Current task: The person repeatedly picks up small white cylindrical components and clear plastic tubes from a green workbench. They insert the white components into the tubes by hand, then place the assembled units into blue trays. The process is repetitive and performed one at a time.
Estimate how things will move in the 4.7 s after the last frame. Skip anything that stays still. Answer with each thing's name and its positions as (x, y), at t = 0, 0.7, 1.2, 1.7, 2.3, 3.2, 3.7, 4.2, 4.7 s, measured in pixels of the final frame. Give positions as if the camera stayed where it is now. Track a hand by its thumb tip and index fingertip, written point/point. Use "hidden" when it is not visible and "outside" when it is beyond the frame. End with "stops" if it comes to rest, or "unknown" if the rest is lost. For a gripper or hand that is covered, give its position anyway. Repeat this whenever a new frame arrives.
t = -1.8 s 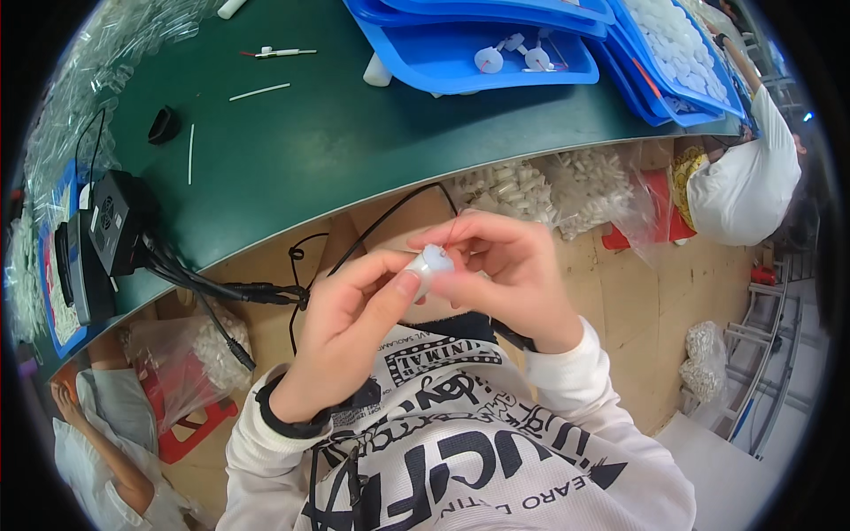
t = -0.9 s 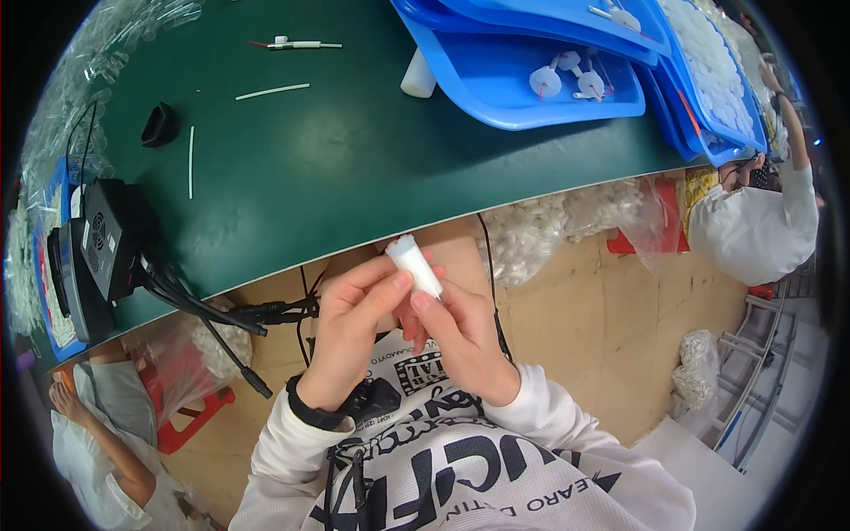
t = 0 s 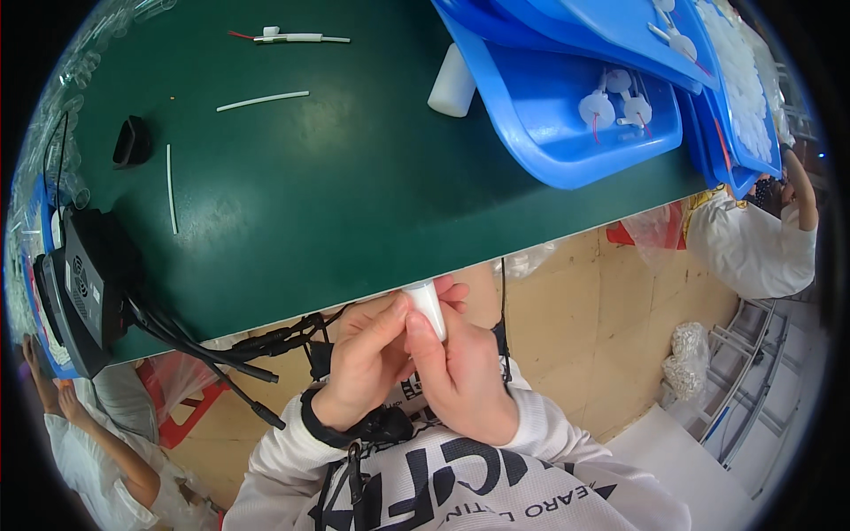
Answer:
capped clear tube with white core: (426, 307) (426, 301) (429, 325) (428, 321) (442, 301) (437, 304) (435, 316) (480, 363) (494, 348)
left hand: (395, 293)/(443, 284) (402, 301)/(429, 289) (411, 323)/(425, 302) (400, 316)/(424, 302) (434, 298)/(436, 277) (441, 292)/(416, 291) (429, 303)/(420, 298) (496, 391)/(463, 357) (521, 367)/(483, 328)
right hand: (415, 320)/(409, 326) (445, 297)/(413, 341) (438, 330)/(408, 357) (432, 332)/(404, 363) (477, 292)/(426, 325) (468, 293)/(437, 347) (464, 314)/(403, 367) (477, 410)/(514, 390) (491, 375)/(517, 362)

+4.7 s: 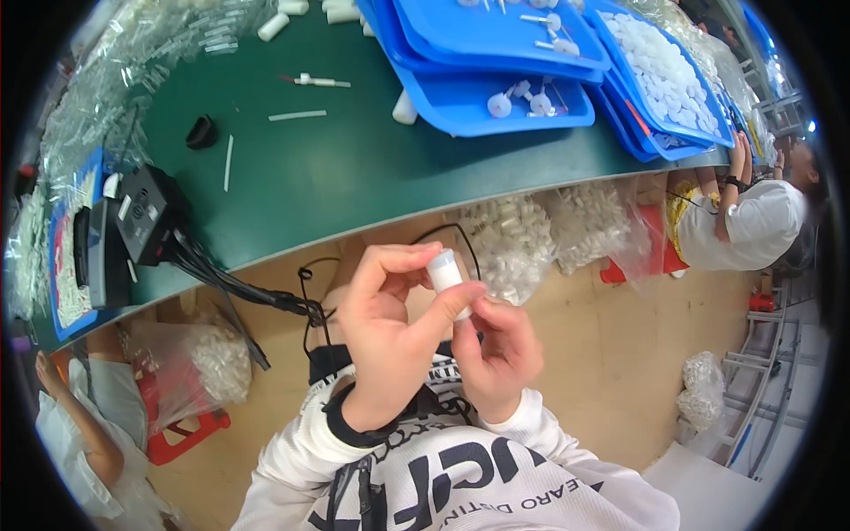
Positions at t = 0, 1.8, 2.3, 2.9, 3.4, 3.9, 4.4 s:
white foam cylinder: hidden hidden hidden (367, 215) (448, 226) (466, 243) (459, 257)
clear plastic tube: hidden hidden hidden (267, 171) (316, 205) (333, 255) (349, 297)
white cap with stem and red wire: hidden hidden hidden outside (603, 217) (533, 232) (511, 247)
left hand: (471, 290)/(432, 250) (291, 24)/(285, 10) outside (363, 244)/(311, 228) (447, 260)/(379, 249) (451, 253)/(412, 276) (443, 278)/(388, 294)

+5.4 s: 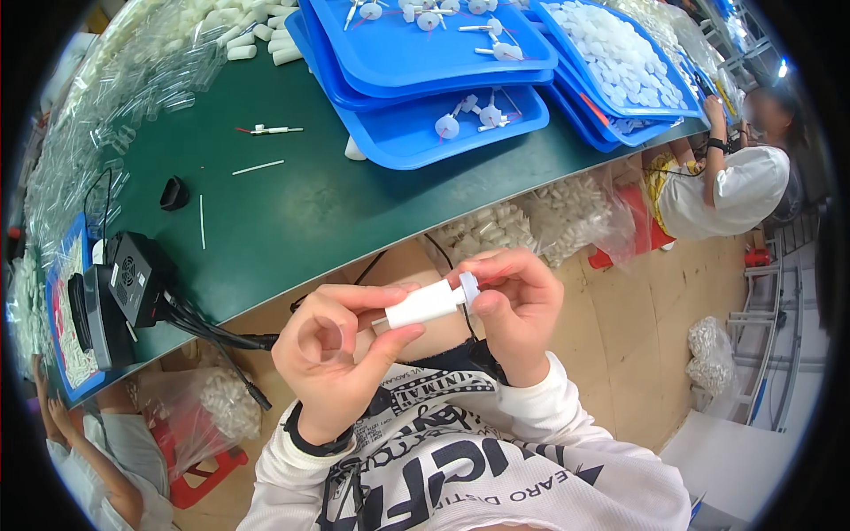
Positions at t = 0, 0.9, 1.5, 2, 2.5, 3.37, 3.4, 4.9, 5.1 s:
white foam cylinder: (421, 304) (459, 273) (437, 288) (422, 293) (400, 317) (394, 313) (391, 313) (377, 301) (377, 303)
clear plastic tube: (321, 341) (398, 302) (396, 308) (404, 302) (395, 319) (393, 315) (390, 315) (377, 301) (377, 303)
white cap with stem and red wire: (469, 289) (505, 253) (479, 273) (455, 279) (432, 308) (404, 299) (400, 298) (365, 284) (365, 288)
left hand: (409, 326)/(353, 342) (409, 323)/(385, 308) (419, 324)/(392, 302) (421, 321)/(388, 302) (410, 325)/(397, 297) (398, 319)/(412, 320) (397, 319)/(415, 323) (345, 289)/(394, 297) (349, 291)/(396, 291)
right hand: (463, 302)/(472, 275) (473, 267)/(470, 241) (450, 286)/(445, 265) (441, 291)/(426, 272) (432, 309)/(415, 272) (420, 299)/(399, 274) (412, 306)/(394, 283) (366, 306)/(366, 328) (369, 306)/(373, 326)

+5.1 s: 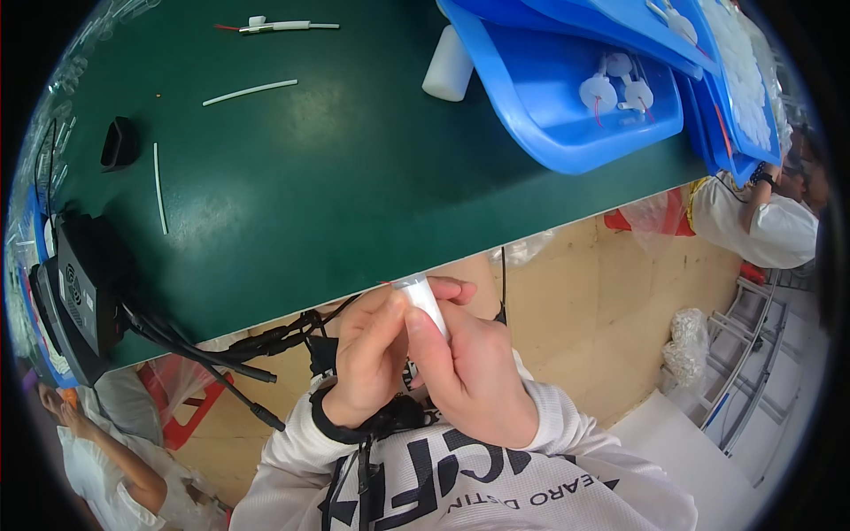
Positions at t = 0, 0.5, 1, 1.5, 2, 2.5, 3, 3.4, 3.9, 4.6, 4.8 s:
white foam cylinder: (426, 307) (406, 313) (415, 309) (407, 296) (405, 289) (458, 355) (494, 373) (546, 305) hidden hidden hidden
clear plastic tube: (426, 307) (406, 316) (417, 313) (407, 298) (406, 292) (460, 357) (495, 375) (547, 309) hidden hidden hidden
white cap with stem and red wire: (410, 281) (407, 283) (405, 275) (400, 266) (398, 258) (443, 328) (479, 343) (534, 268) hidden hidden hidden
left hand: (391, 291)/(451, 287) (395, 292)/(418, 284) (397, 288)/(413, 278) (409, 285)/(412, 287) (408, 296)/(400, 286) (472, 369)/(450, 321) (500, 391)/(486, 327) (485, 510)/(335, 255) (138, 17)/outside outside outside
right hand: (420, 317)/(414, 329) (425, 311)/(381, 356) (444, 279)/(407, 348) (427, 314)/(381, 331) (419, 313)/(384, 326) (461, 369)/(486, 357) (515, 382)/(522, 382) (561, 326)/(572, 309) (559, 187)/(558, 179) (595, 224)/(588, 213) (742, 151)/(729, 130)

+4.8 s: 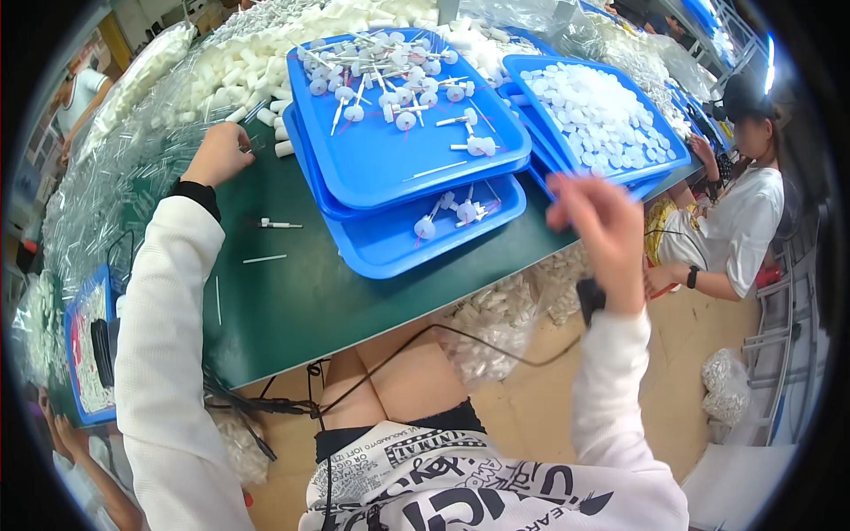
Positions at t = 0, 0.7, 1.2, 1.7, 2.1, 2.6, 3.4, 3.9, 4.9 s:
white foam cylinder: hidden (174, 204) (301, 430) (307, 364) (313, 366) (313, 360) (309, 346) (296, 333) (347, 392)
clear plastic tube: hidden (157, 160) (295, 382) (329, 340) (341, 342) (314, 310) (272, 317) (261, 335) (318, 486)
white cap with stem and red wire: hidden hidden (416, 92) (432, 346) (445, 342) (431, 320) (417, 114) (436, 146) (394, 386)
white cap with stem and red wire: hidden hidden hidden (447, 355) (457, 353) (456, 318) hidden hidden hidden
left hand: (248, 156)/(243, 144) (154, 136)/(182, 151) (300, 402)/(302, 375) (331, 360)/(318, 310) (344, 362)/(331, 317) (284, 314)/(320, 306) (312, 339)/(295, 310) (310, 341)/(291, 330) (359, 395)/(306, 427)
right hand: (564, 196)/(553, 189) (409, 105)/(411, 84) (421, 83)/(409, 68) (465, 339)/(435, 346) (464, 328)/(437, 332) (451, 319)/(435, 295) (415, 112)/(421, 90) (442, 149)/(432, 126) (406, 397)/(388, 375)

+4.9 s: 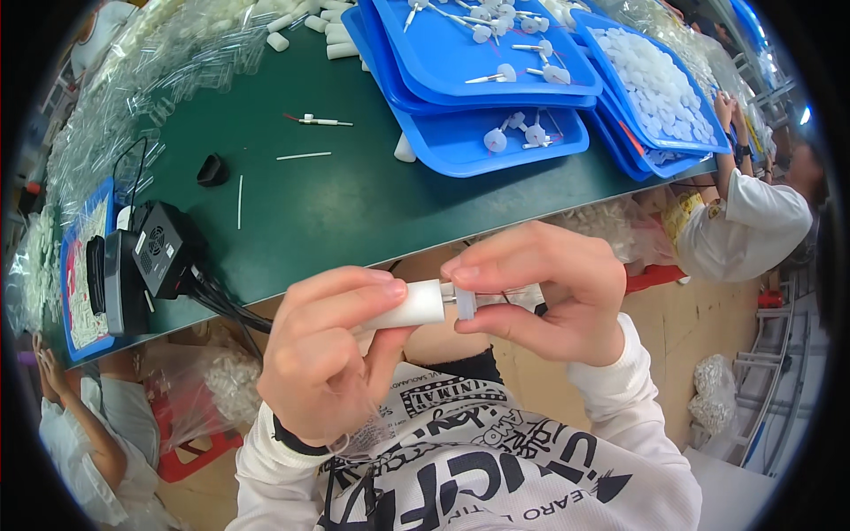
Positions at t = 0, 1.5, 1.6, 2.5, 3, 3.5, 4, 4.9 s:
white foam cylinder: (404, 305) (475, 281) (480, 285) (451, 294) (420, 326) (422, 334) (416, 337) (419, 348)
clear plastic tube: (356, 435) (407, 298) (411, 298) (423, 301) (417, 327) (418, 335) (413, 340) (416, 350)
white cap with stem and red wire: (465, 300) (523, 277) (527, 278) (485, 283) (451, 317) (443, 330) (442, 325) (433, 336)
left hand: (412, 314)/(351, 350) (437, 320)/(394, 291) (438, 323)/(398, 295) (427, 319)/(404, 295) (428, 345)/(417, 319) (430, 346)/(410, 316) (431, 356)/(421, 335) (429, 358)/(433, 340)
right hand: (472, 317)/(466, 282) (493, 293)/(488, 263) (493, 293)/(487, 267) (463, 299)/(458, 273) (459, 316)/(446, 285) (457, 327)/(449, 311) (462, 331)/(446, 307) (445, 324)/(438, 307)

